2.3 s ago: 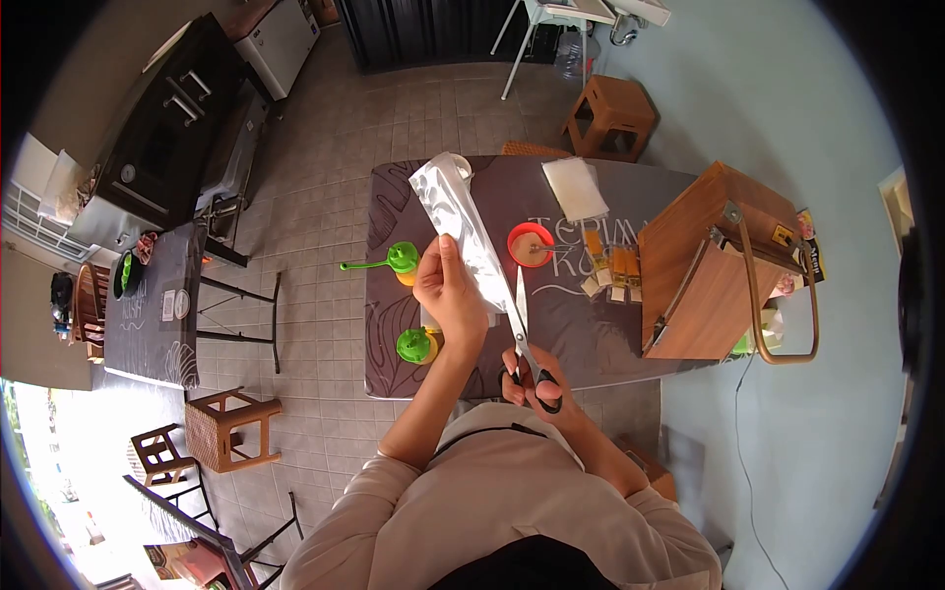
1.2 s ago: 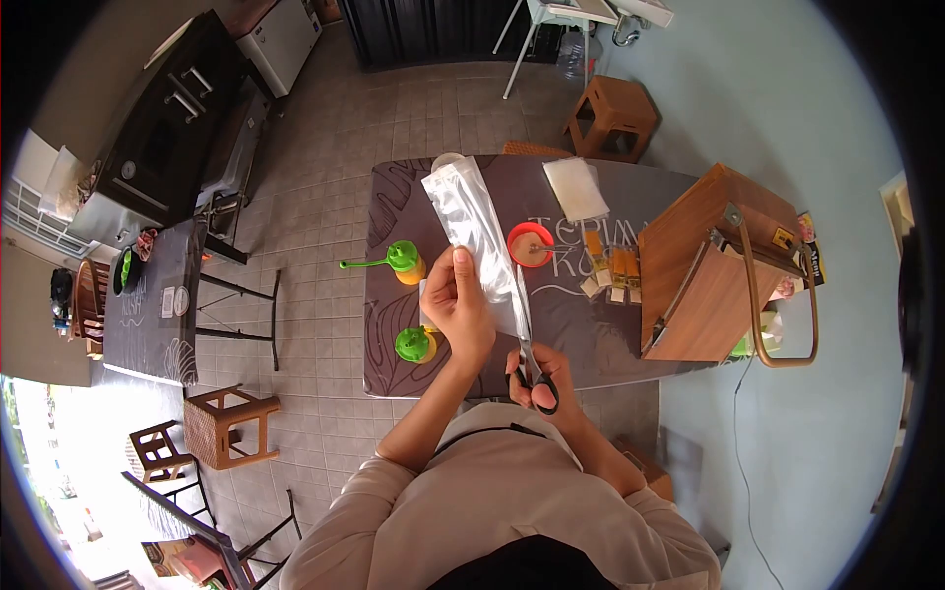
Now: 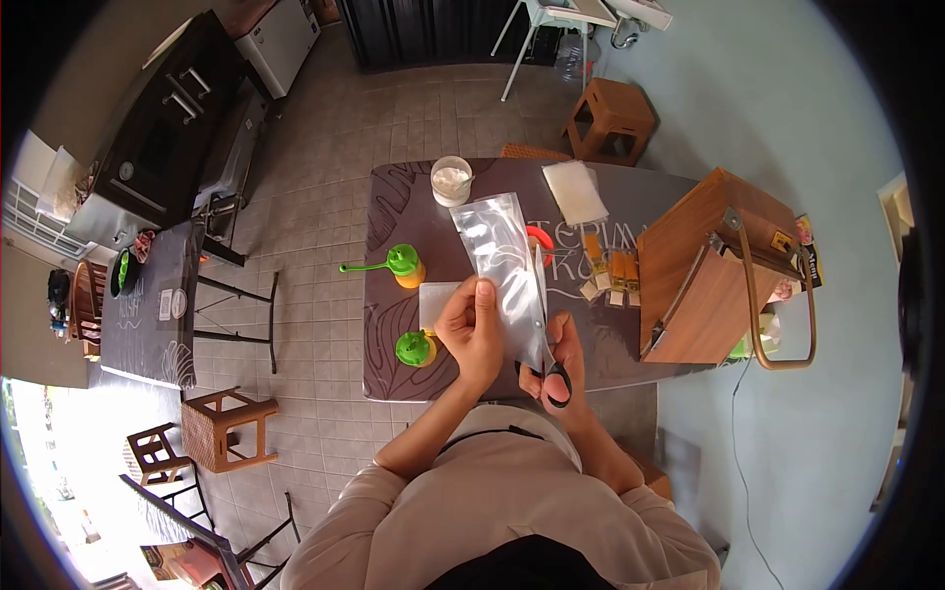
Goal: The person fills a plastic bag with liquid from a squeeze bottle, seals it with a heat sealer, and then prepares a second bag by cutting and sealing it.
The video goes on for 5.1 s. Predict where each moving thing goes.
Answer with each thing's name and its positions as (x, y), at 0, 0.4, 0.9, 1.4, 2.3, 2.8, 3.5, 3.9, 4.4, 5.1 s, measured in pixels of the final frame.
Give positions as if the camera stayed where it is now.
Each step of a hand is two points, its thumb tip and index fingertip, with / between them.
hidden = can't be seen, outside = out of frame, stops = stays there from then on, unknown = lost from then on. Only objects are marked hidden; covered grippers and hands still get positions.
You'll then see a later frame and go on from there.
black-handled scissors: (543, 342) (551, 329) (569, 321) (671, 294) (552, 333) (570, 341) stops
narrow clear plastic bag: (505, 277) (512, 285) (535, 296) (555, 330) (478, 313) (543, 347) (682, 362) (727, 327) (739, 270) (740, 273)
heat sealer's gold lever handle: (789, 364) (789, 364) (789, 364) (789, 364) (789, 364) (789, 364) (789, 364) (833, 291) (845, 253) (830, 293)
left hand: (481, 284)/(493, 280) (491, 287)/(498, 281) (510, 301)/(517, 296) (532, 328)/(535, 325) (476, 326)/(473, 324) (531, 353)/(534, 347) (686, 373)/(682, 369) (729, 333)/(723, 329) (743, 280)/(738, 280) (742, 280)/(738, 281)
right hand: (547, 374)/(557, 337) (546, 333)/(561, 330) (599, 364)/(576, 322) (657, 329)/(647, 282) (544, 349)/(559, 331) (578, 368)/(574, 367) (790, 371)/(793, 374) (848, 293)/(854, 301) (855, 253)/(862, 263) (842, 298)/(846, 299)

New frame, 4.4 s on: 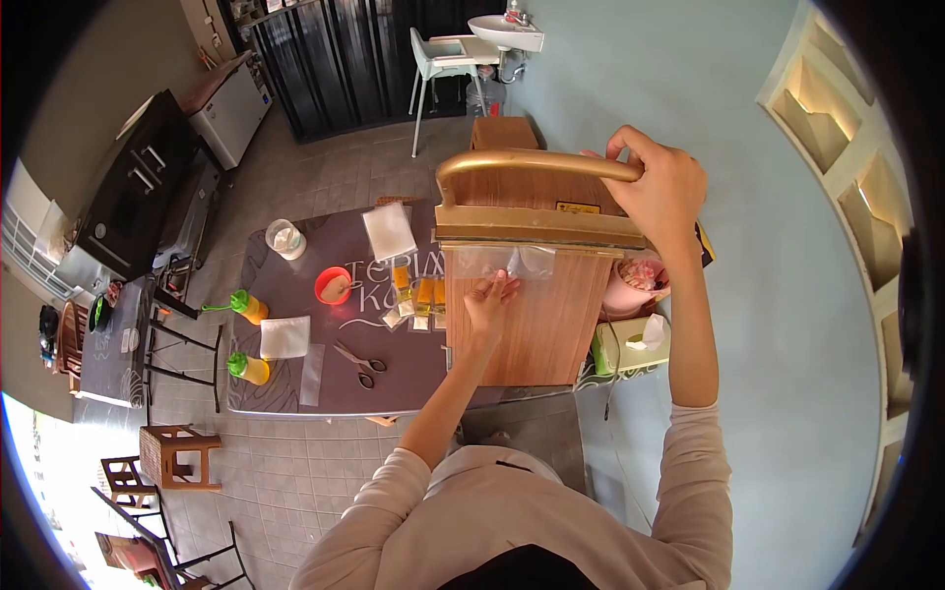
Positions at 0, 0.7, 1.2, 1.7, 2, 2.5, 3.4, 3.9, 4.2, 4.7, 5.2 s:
heat sealer's gold lever handle: (561, 162) (559, 236) (560, 297) (556, 331) (553, 341) (549, 352) (546, 362) stops
right hand: (591, 153)/(625, 161) (604, 237)/(619, 236) (600, 293)/(610, 290) (590, 328)/(599, 323) (583, 338)/(594, 333) (578, 348)/(587, 342) (565, 356)/(577, 350) unknown

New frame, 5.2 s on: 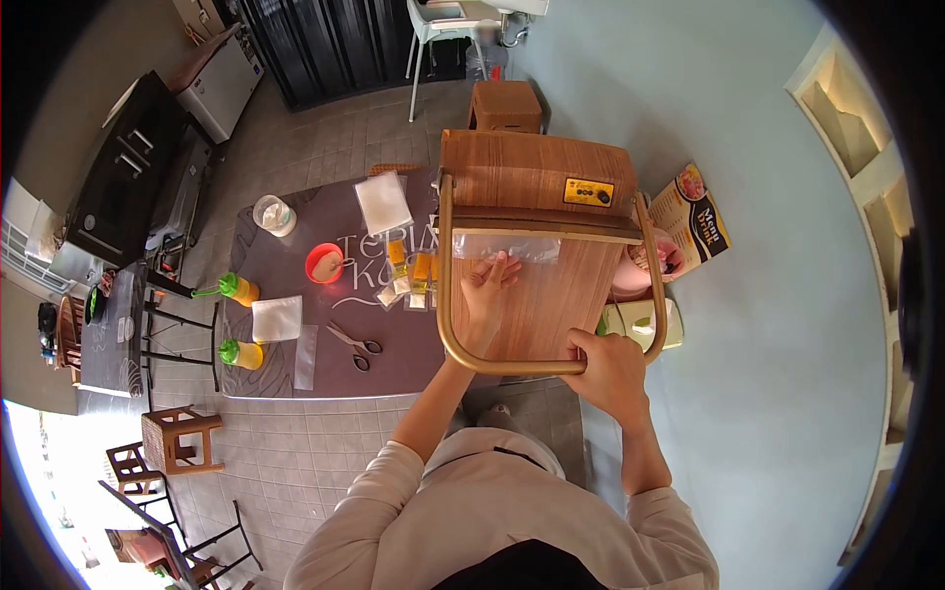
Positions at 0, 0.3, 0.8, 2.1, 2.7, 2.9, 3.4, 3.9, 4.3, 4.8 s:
narrow clear plastic bag: (506, 248) (506, 247) (506, 248) (506, 249) (507, 249) (506, 249) (507, 252) (509, 250) (518, 258) (496, 291)
heat sealer's gold lever handle: (549, 367) (549, 367) (552, 369) (548, 370) (549, 369) (549, 369) (567, 330) (587, 106) stops
left hand: (502, 253)/(509, 256) (503, 253)/(509, 255) (503, 254)/(509, 256) (522, 258)/(531, 259) (520, 258)/(532, 258) (515, 257)/(527, 259) (515, 262)/(524, 264) (521, 262)/(529, 264) (521, 272)/(531, 275) (504, 307)/(516, 307)

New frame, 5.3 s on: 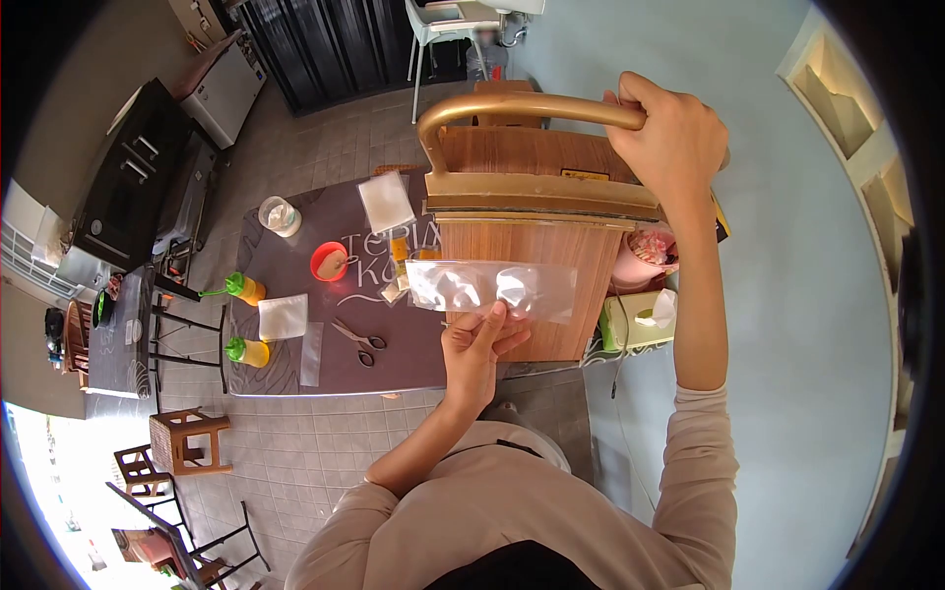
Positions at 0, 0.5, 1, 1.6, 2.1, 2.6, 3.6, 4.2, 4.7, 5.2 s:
narrow clear plastic bag: (492, 289) (496, 293) (508, 287) (417, 318) (360, 361) (384, 405) (273, 397) (275, 347) (255, 329) (243, 330)
heat sealer's gold lever handle: (571, 108) (570, 104) (570, 108) (561, 323) (548, 355) stops
left hand: (496, 309)/(508, 311) (496, 312)/(511, 313) (505, 305)/(516, 310) (430, 330)/(441, 327) (368, 381)/(378, 373) (369, 428)/(376, 417) (235, 400)/(213, 383) (270, 352)/(272, 351) (251, 339)/(254, 332) (244, 330)/(246, 326)
right hand: (613, 94)/(638, 113) (610, 90)/(641, 112) (616, 99)/(629, 108) (597, 282)/(613, 310) (539, 365)/(547, 343) (415, 397)/(425, 400) (273, 382)/(280, 383) (259, 337)/(259, 322) (240, 319)/(240, 303) (220, 322)/(222, 308)

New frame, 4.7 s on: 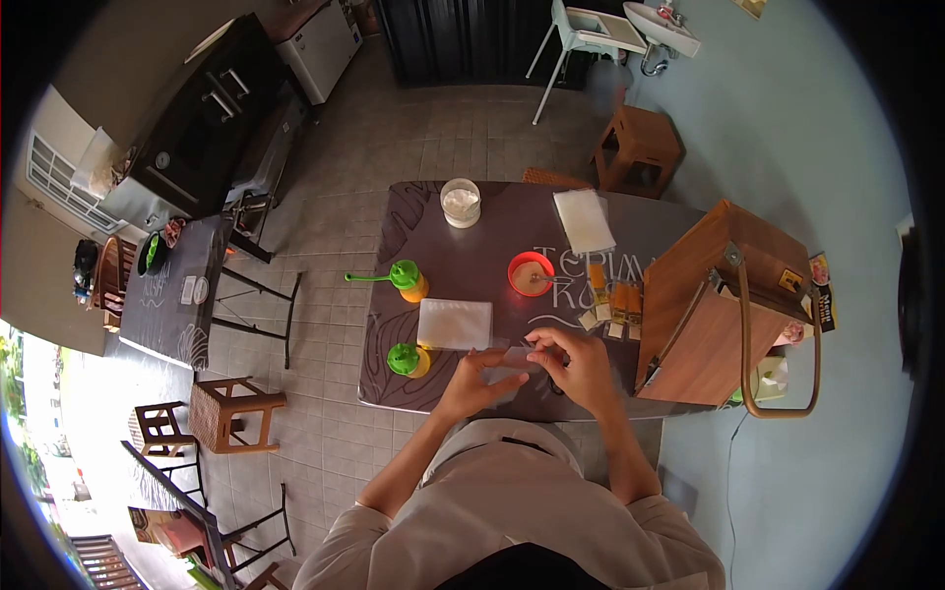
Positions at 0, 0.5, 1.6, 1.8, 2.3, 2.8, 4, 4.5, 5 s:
narrow clear plastic bag: (512, 361) (490, 359) (517, 341) (543, 349) (549, 362) stops
narrow clear plastic bag: (492, 372) (492, 372) (492, 372) (492, 372) (469, 379) (587, 435) (704, 365) (737, 323) (737, 305)
heat sealer's gold lever handle: (781, 413) (781, 413) (781, 413) (781, 413) (781, 413) (781, 413) (781, 413) (845, 309) (838, 319)
left hand: (523, 377)/(520, 367) (500, 362)/(497, 355) (485, 388)/(475, 372) (496, 386)/(478, 371) (465, 394)/(458, 367) (592, 443)/(587, 428) (702, 377)/(703, 374) (739, 335)/(735, 332) (740, 317)/(735, 315)
right hand: (532, 356)/(537, 336) (503, 359)/(510, 340) (545, 325)/(551, 327) (568, 344)/(572, 347) (540, 379)/(554, 362) (586, 444)/(589, 422) (784, 412)/(811, 425) (860, 306)/(864, 323) (855, 313)/(861, 334)

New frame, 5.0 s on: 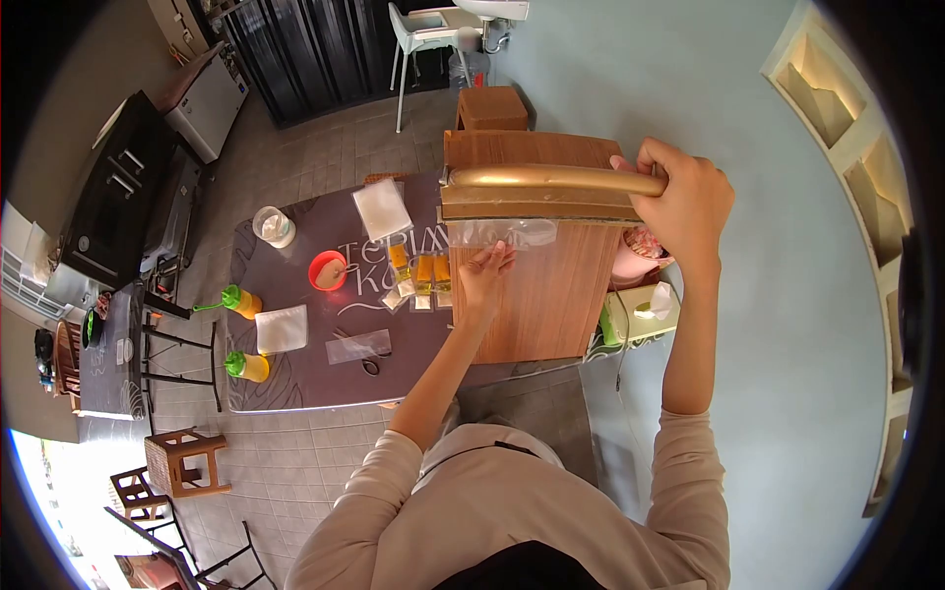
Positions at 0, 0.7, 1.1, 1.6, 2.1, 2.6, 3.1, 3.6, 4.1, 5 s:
heat sealer's gold lever handle: (579, 177) (578, 205) (578, 236) (580, 287) (574, 319) (569, 332) (564, 339) stops
right hand: (621, 156)/(656, 181) (621, 181)/(651, 203) (614, 218)/(652, 236) (626, 284)/(631, 281) (589, 309)/(620, 310) (581, 319)/(607, 321) (576, 328)/(598, 328) stops

